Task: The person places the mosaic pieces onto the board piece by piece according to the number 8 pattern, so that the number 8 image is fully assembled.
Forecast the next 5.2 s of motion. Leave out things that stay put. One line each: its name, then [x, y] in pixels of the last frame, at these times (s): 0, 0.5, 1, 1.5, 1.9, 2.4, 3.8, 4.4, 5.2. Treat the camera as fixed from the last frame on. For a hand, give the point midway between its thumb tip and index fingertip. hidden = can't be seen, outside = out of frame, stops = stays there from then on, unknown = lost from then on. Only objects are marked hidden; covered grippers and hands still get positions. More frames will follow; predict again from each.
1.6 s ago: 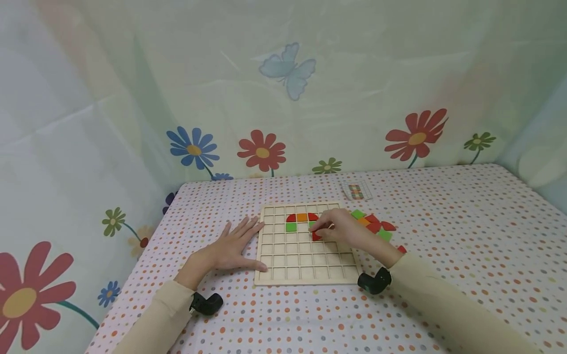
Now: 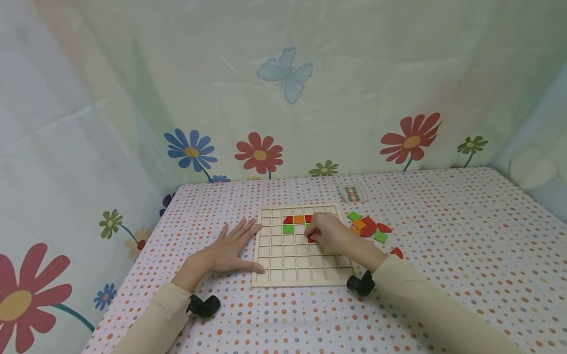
red quarter-circle tile: [397, 253] [397, 253] [397, 253] [397, 253] [415, 264] [414, 260] [289, 237] stops
right hand: [320, 236] [329, 236] [392, 252] [407, 255] [410, 259] [424, 261] [299, 236] stops

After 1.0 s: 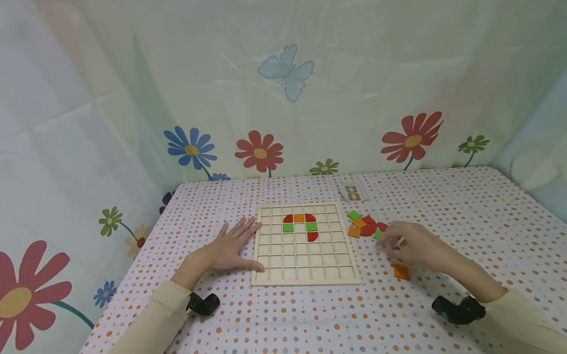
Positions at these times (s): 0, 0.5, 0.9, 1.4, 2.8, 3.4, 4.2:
red quarter-circle tile: [396, 252] [397, 252] [414, 263] [414, 259] [289, 236] stops
right hand: [392, 252] [407, 254] [410, 258] [424, 261] [298, 234] stops

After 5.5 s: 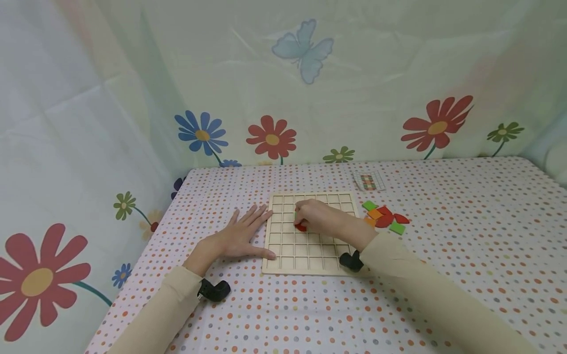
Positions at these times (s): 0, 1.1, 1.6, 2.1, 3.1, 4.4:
orange square tile: hidden [418, 262] [420, 265] [421, 267] [320, 224] [311, 228]
right hand: [309, 226] [417, 269] [426, 265] [429, 269] [331, 222] [321, 225]

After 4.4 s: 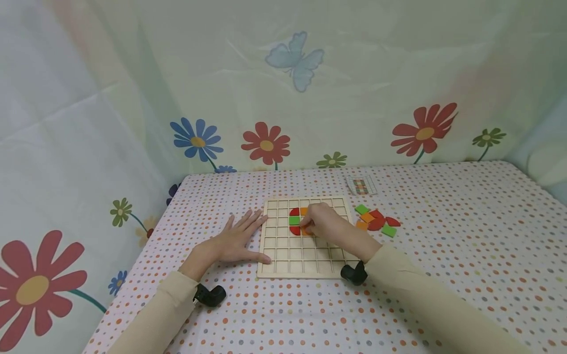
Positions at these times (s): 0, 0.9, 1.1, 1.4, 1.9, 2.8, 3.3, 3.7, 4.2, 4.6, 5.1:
orange square tile: [361, 225] [361, 225] [361, 225] [361, 225] [361, 225] [361, 225] [363, 227] [337, 222] [308, 238] [307, 242] [308, 243]
right hand: [315, 228] [315, 231] [316, 229] [316, 229] [353, 225] [370, 228] [371, 227] [344, 220] [317, 236] stops

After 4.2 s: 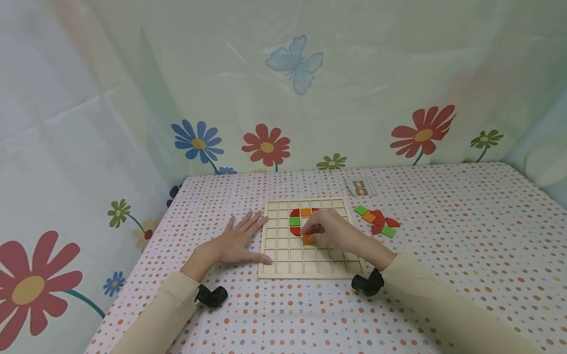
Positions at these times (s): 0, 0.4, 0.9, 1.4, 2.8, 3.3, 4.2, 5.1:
red quarter-circle tile: [377, 229] [377, 229] [377, 229] [377, 229] [366, 228] [364, 228] [365, 231] [325, 240]
right hand: [317, 237] [317, 240] [316, 240] [318, 241] [383, 231] [379, 232] [377, 236] [334, 240]

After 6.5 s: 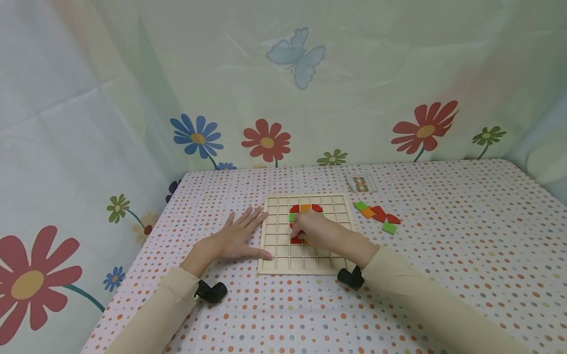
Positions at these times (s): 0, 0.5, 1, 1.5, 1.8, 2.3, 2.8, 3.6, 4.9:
red quarter-circle tile: [393, 219] [393, 219] [393, 219] [392, 217] [391, 216] [392, 215] [392, 216] [381, 212] [322, 239]
right hand: [305, 238] [306, 240] [335, 231] [398, 215] [400, 217] [401, 218] [402, 218] [391, 215] [330, 236]

